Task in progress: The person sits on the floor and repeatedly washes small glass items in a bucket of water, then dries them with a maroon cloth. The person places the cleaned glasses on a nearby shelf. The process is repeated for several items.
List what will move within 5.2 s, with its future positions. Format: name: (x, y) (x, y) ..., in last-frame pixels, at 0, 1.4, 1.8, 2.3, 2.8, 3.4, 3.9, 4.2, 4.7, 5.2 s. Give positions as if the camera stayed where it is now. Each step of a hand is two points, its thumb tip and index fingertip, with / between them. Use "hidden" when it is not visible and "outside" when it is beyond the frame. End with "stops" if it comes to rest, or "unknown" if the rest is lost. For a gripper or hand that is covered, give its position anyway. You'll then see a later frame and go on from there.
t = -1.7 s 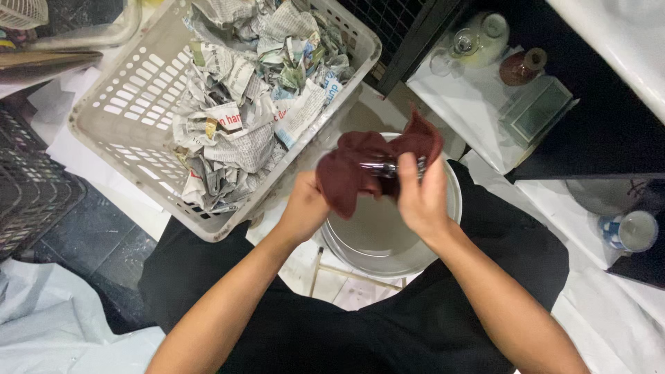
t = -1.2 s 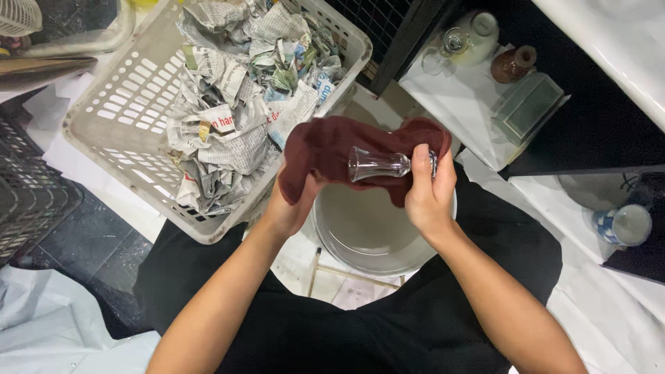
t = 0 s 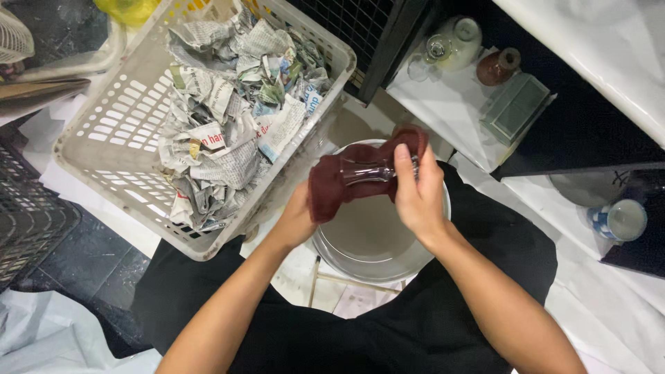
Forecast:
maroon cloth: (353, 175) (354, 162) (343, 176) (360, 178) (342, 181) (351, 159) (337, 155) (336, 169) (342, 181) (344, 182)
small clear stemmed glass: (374, 170) (355, 174) (355, 180) (357, 194) (365, 183) (360, 180) (346, 170) (343, 168) hidden hidden
left hand: (335, 200)/(342, 182) (342, 185)/(350, 178) (346, 208)/(351, 190) (335, 200)/(356, 188) (356, 225)/(355, 197) (341, 185)/(348, 178) (333, 171)/(338, 165) (323, 165)/(328, 161) (337, 178)/(342, 173) (355, 205)/(340, 192)
right hand: (401, 148)/(397, 138) (380, 163)/(377, 136) (382, 156)/(379, 156) (387, 173)/(381, 156) (384, 157)/(377, 162) (358, 183)/(372, 152) (364, 191)/(355, 159) (375, 205)/(360, 150) (353, 195)/(374, 182) (375, 172)/(371, 190)

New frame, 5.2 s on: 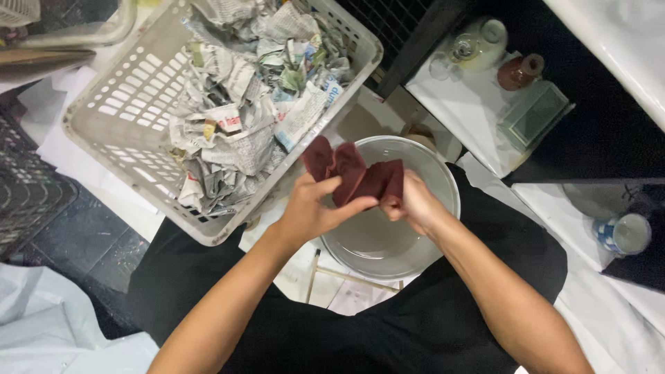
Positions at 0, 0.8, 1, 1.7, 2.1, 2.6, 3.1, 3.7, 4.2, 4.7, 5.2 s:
maroon cloth: (355, 177) (341, 170) (334, 164) (326, 169) (347, 178) (340, 179) (364, 211) (343, 185) (297, 161) (362, 198) (341, 204)
small clear stemmed glass: hidden hidden hidden (366, 186) (377, 178) (369, 191) (371, 194) (367, 195) (383, 169) (387, 182) (362, 179)
left hand: (369, 202)/(353, 187) (321, 153)/(324, 149) (320, 146)/(324, 148) (324, 155)/(326, 168) (349, 204)/(356, 192) (350, 223)/(354, 208) (352, 230)/(372, 194) (368, 233)/(379, 192) (313, 172)/(311, 161) (361, 194)/(371, 191) (349, 182)/(351, 160)
right hand: (387, 167)/(381, 186) (343, 208)/(365, 180) (349, 198)/(371, 173) (353, 202)/(361, 183) (384, 182)/(397, 164) (395, 159)/(396, 172) (399, 169)/(400, 172) (396, 161)/(394, 171) (416, 141)/(412, 156) (397, 156)/(392, 165) (382, 186)/(383, 168)

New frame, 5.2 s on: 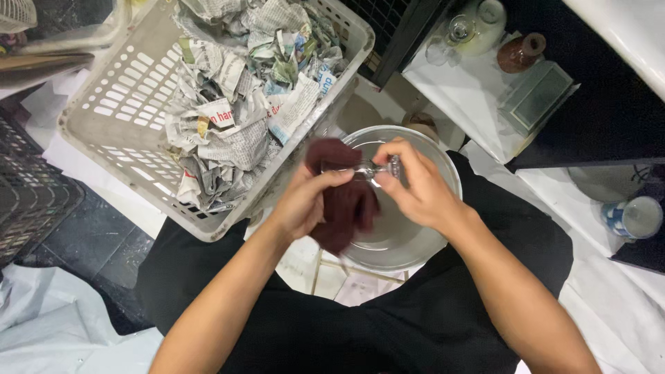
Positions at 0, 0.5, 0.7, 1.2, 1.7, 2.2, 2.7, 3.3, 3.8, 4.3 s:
maroon cloth: (341, 197) (331, 184) (323, 166) (307, 156) (268, 155) (346, 165) (314, 146) (348, 145) (354, 154) (355, 183)
small clear stemmed glass: (362, 171) (357, 171) (370, 167) (378, 157) (356, 169) (343, 197) (355, 155) (347, 152) (339, 149) (363, 171)
left hand: (348, 174)/(351, 153) (304, 133)/(346, 146) (286, 131)/(336, 130) (298, 198)/(313, 141) (308, 173)/(312, 149) (329, 150)/(319, 134) (324, 145)/(326, 133) (343, 156)/(355, 140) (341, 147)/(351, 143) (360, 180)/(365, 177)
right hand: (382, 178)/(382, 160) (381, 178)/(373, 156) (391, 177)/(384, 152) (394, 166)/(381, 153) (384, 180)/(368, 163) (344, 181)/(329, 166) (354, 172)/(366, 146) (359, 164)/(339, 166) (345, 183)/(357, 172) (376, 162)/(367, 146)

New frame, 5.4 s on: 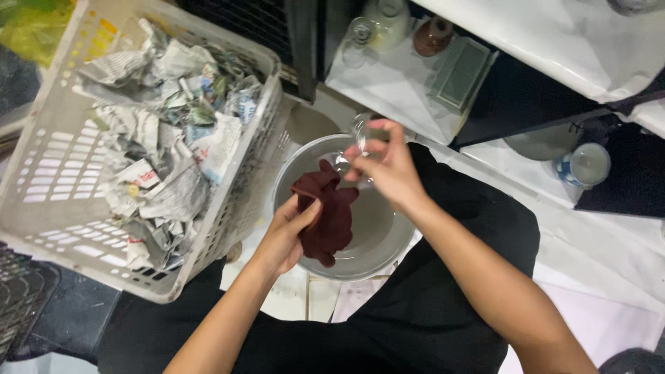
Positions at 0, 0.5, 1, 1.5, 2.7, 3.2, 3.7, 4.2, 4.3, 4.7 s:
maroon cloth: (325, 215) (323, 213) (325, 217) (325, 220) (262, 193) (210, 170) (218, 177) stops
small clear stemmed glass: (355, 145) (403, 82) (392, 55) stops
small clear stemmed glass: hidden hidden hidden hidden hidden hidden (454, 117) (349, 196) (343, 194) (334, 209)
left hand: (315, 203)/(325, 188) (307, 208)/(322, 187) (312, 212)/(326, 194) (309, 215)/(323, 194) (195, 188)/(248, 165) (193, 178)/(186, 172) (189, 189)/(164, 210) (286, 221)/(270, 221) (324, 235)/(312, 233) (336, 226)/(334, 207)
right hand: (352, 156)/(368, 121) (425, 62)/(389, 68) (400, 39)/(396, 61) (407, 36)/(391, 50) outside outside (449, 119)/(455, 121) (349, 215)/(349, 193) (349, 217)/(350, 199) (338, 223)/(339, 202)

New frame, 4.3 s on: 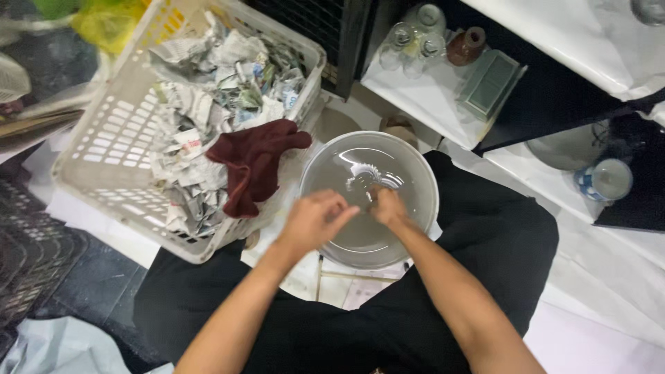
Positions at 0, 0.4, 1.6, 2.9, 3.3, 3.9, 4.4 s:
small clear stemmed glass: (366, 187) (355, 201) (355, 214) (359, 208) (349, 200) (353, 196) (367, 213)
left hand: (353, 212)/(342, 209) (356, 217)/(355, 199) (361, 239)/(363, 229) (363, 207)/(360, 208) (338, 186)/(341, 191) (341, 190)/(326, 187) (328, 242)/(346, 227)
right hand: (370, 209)/(372, 192) (358, 215)/(360, 195) (349, 220)/(356, 220) (364, 196)/(364, 204) (359, 194)/(354, 185) (359, 204)/(363, 189) (368, 217)/(376, 202)

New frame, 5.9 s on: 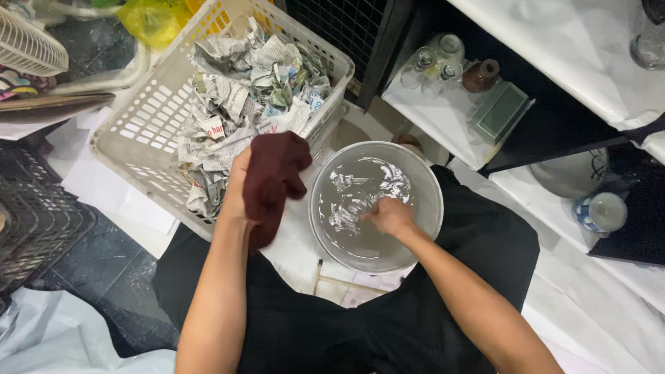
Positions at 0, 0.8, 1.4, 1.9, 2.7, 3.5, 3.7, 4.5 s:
maroon cloth: (273, 182) (340, 187) (345, 197) (347, 192) (337, 190) (338, 180) (338, 175) (333, 188)
small clear stemmed glass: (362, 213) (366, 195) (345, 217) (346, 214) hidden (354, 184) (359, 187) (399, 176)
left hand: (278, 151)/(297, 144) (350, 181)/(364, 187) (347, 176)/(353, 176) (336, 166)/(352, 173) (319, 166)/(333, 164) (325, 166)/(326, 156) (320, 165)/(326, 160) (313, 168)/(343, 163)
right hand: (360, 217)/(374, 220) (361, 194)/(364, 194) (363, 184)/(357, 173) (364, 180)/(364, 171) (338, 220)/(354, 186) (385, 180)/(366, 174) (394, 171)/(395, 146) (424, 166)/(428, 162)

